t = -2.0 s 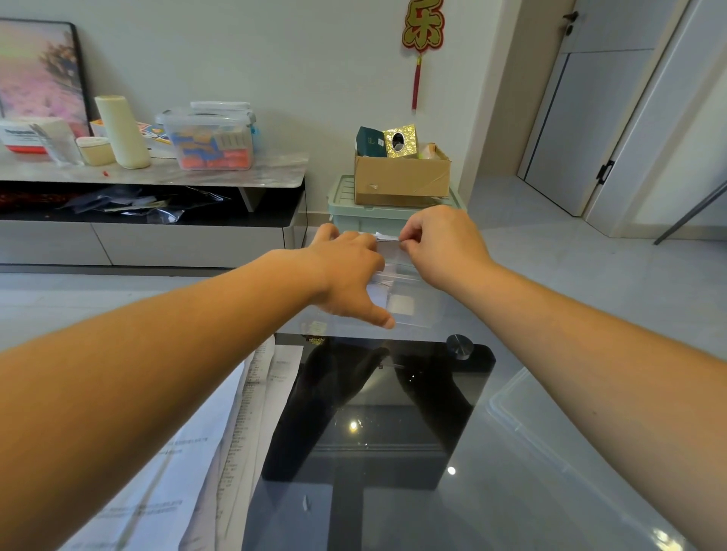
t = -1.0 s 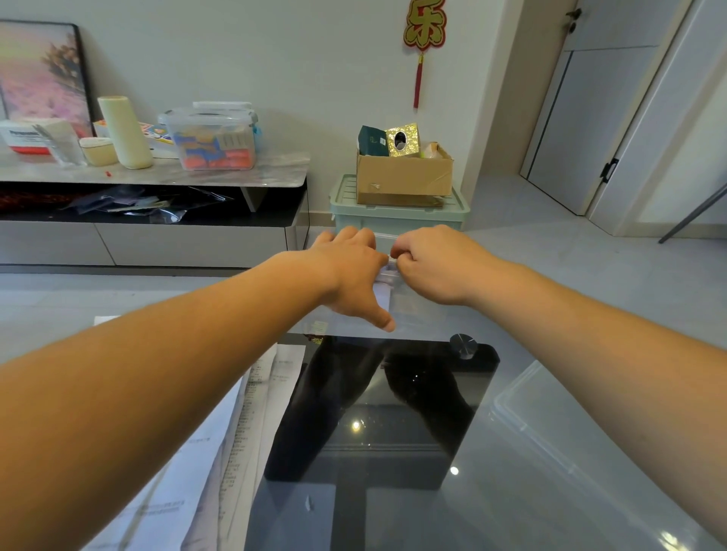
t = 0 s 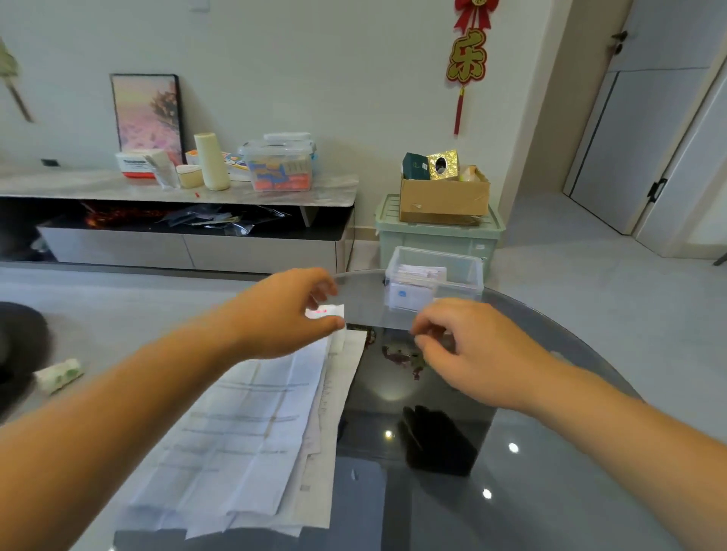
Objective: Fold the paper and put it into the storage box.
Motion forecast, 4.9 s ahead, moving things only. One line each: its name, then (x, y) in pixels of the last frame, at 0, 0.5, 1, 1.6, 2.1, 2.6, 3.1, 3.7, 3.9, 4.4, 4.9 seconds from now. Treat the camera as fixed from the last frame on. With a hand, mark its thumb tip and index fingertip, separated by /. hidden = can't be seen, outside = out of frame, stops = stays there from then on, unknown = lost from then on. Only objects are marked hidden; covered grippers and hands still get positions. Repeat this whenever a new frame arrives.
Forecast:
creased printed sheet with red mark: (244, 420) (244, 420) (295, 404) (470, 495) (459, 515) (444, 457) (447, 469) (451, 507) (449, 511) (474, 492) (469, 498)
left hand: (346, 320)/(339, 295) outside/(265, 422) outside/(317, 430) outside outside (378, 440)/(371, 446) (439, 541)/(449, 482) (428, 517)/(412, 421) (435, 529)/(410, 444) (397, 539)/outside outside/(434, 511)
right hand: (419, 336)/(410, 338) outside/(260, 473) (358, 509)/(335, 506) outside outside (521, 506)/(539, 442) (485, 530)/(475, 472) outside outside outside/(484, 545) (516, 540)/(524, 474)

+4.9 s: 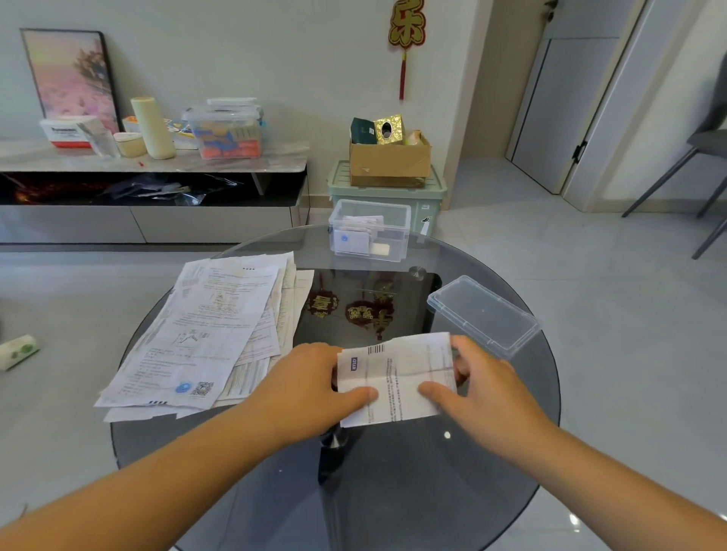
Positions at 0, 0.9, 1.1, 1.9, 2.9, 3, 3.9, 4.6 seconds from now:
creased printed sheet with red mark: (396, 378) (397, 387) (393, 388) (397, 382) (397, 388) (397, 389) (397, 392) (400, 394)
left hand: (379, 393)/(364, 375) (390, 417)/(386, 347) (399, 428)/(378, 354) (378, 394)/(381, 406) (391, 410)/(357, 386) (393, 411)/(363, 360) (398, 413)/(386, 419) (405, 411)/(391, 380)
right hand: (418, 383)/(426, 345) (441, 391)/(429, 343) (414, 403)/(396, 381) (396, 431)/(391, 401) (418, 400)/(419, 353) (423, 400)/(421, 353) (393, 414)/(391, 395) (399, 401)/(407, 372)

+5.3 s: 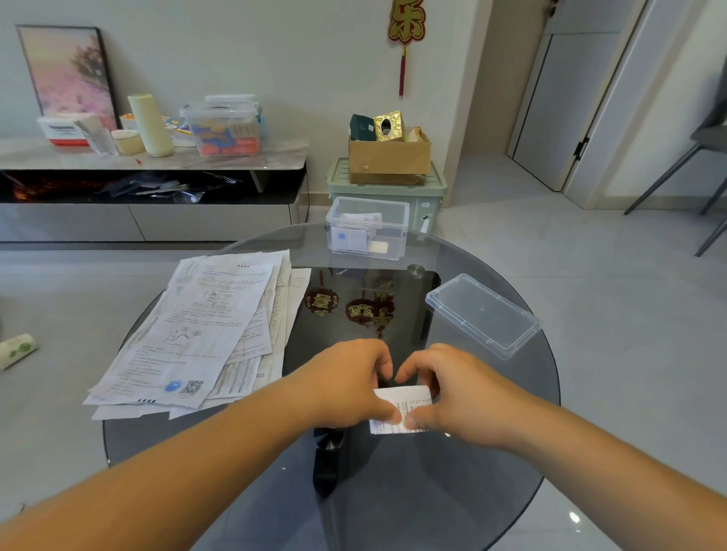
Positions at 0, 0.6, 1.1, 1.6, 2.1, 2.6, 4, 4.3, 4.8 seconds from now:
creased printed sheet with red mark: (401, 408) (374, 244) (370, 196) (368, 198) (369, 216) (365, 215) (353, 213) (353, 213) hidden
printed sheet with blue stamp: (185, 331) (185, 331) (185, 331) (185, 331) (185, 331) (185, 331) (185, 331) (185, 331) (201, 326)
left hand: (398, 417)/(393, 384) (378, 255)/(370, 233) (366, 246)/(367, 211) (364, 257)/(367, 221) (365, 255)/(367, 215) (362, 254)/(360, 221) (356, 248)/(347, 187) (299, 279)/(286, 259) (243, 406)/(229, 355)
right hand: (399, 421)/(395, 384) (388, 246)/(387, 250) (379, 196)/(376, 198) (379, 195)/(378, 199) (376, 212)/(372, 216) (383, 207)/(376, 218) (376, 162)/(377, 192) (347, 262)/(348, 277) (308, 405)/(310, 409)

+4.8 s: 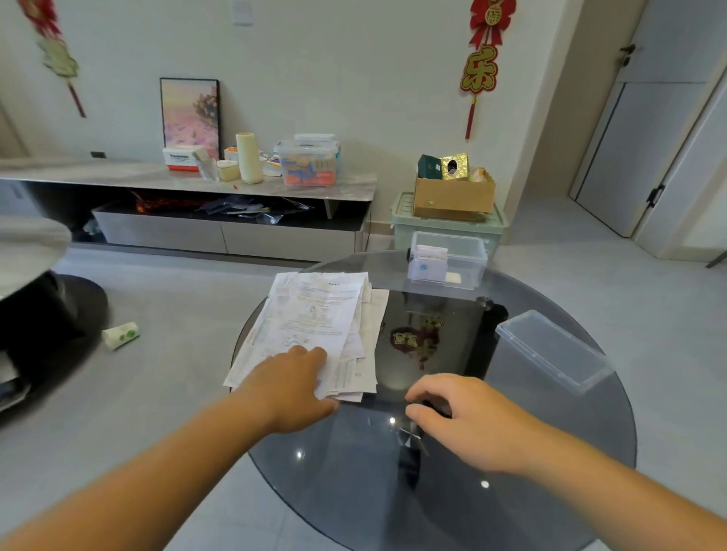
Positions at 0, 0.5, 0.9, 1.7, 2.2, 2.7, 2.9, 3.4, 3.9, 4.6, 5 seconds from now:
printed sheet with blue stamp: (304, 329) (425, 376) (438, 394) (439, 389) (437, 390) (457, 400) (450, 410) (457, 394) (458, 402) (452, 427) (449, 429)
left hand: (341, 399)/(328, 356) (453, 438)/(444, 433) (414, 455)/(415, 431) (446, 406)/(431, 365) (442, 366)/(431, 353) (446, 380)/(446, 397) (477, 454)/(441, 429) (466, 414)/(435, 382) (451, 414)/(434, 373) (474, 445)/(460, 378) (462, 406)/(442, 407)
right hand: (406, 403)/(404, 408) (440, 476)/(429, 394) (483, 448)/(453, 426) (462, 412)/(464, 386) (476, 426)/(454, 411) (466, 437)/(464, 408) (478, 428)/(463, 420) (467, 406)/(490, 359) (491, 414)/(500, 363) (477, 434)/(468, 410) (470, 473)/(456, 406)

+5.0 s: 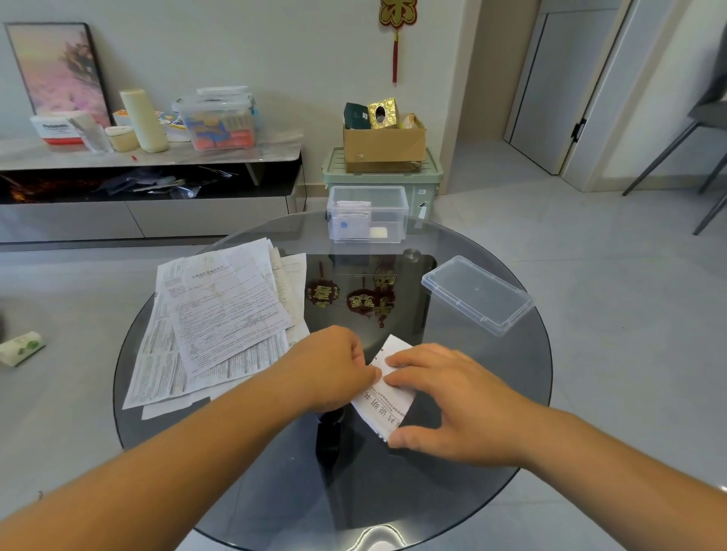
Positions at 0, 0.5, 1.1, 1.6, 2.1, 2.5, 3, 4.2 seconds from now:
printed sheet with blue stamp: (385, 389) (386, 371) (402, 377) (400, 379) (402, 380) (400, 388) (397, 386) (388, 382)
left hand: (381, 368)/(359, 374) (378, 360)/(380, 378) (395, 386)/(368, 400) (407, 405)/(404, 367) (403, 384)/(400, 368) (403, 394)/(394, 358) (377, 373)/(383, 357) (393, 386)/(366, 368)
right hand: (385, 440)/(373, 370) (392, 399)/(378, 375) (406, 384)/(418, 361) (401, 385)/(416, 358) (424, 389)/(412, 375) (392, 417)/(385, 380) (381, 433)/(385, 371) (391, 374)/(406, 363)

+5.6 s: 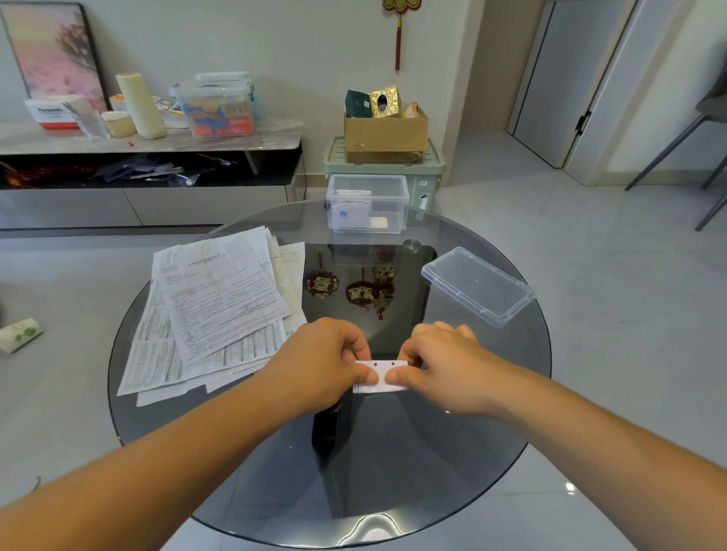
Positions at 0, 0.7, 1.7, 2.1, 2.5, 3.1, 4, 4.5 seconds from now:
printed sheet with blue stamp: (381, 375) (371, 383) (381, 381) (390, 335) (368, 205) (362, 173) (367, 192) (363, 193)
left hand: (378, 375)/(367, 366) (365, 382)/(368, 364) (385, 394)/(371, 368) (392, 339)/(382, 334) (366, 210)/(360, 204) (368, 212)/(354, 183) (372, 219)/(365, 188) (370, 223)/(365, 179)
right hand: (382, 367)/(406, 381) (370, 384)/(402, 378) (383, 396)/(396, 368) (389, 350)/(397, 344) (374, 209)/(374, 211) (368, 172)/(372, 176) (370, 186)/(365, 189) (375, 179)/(362, 181)

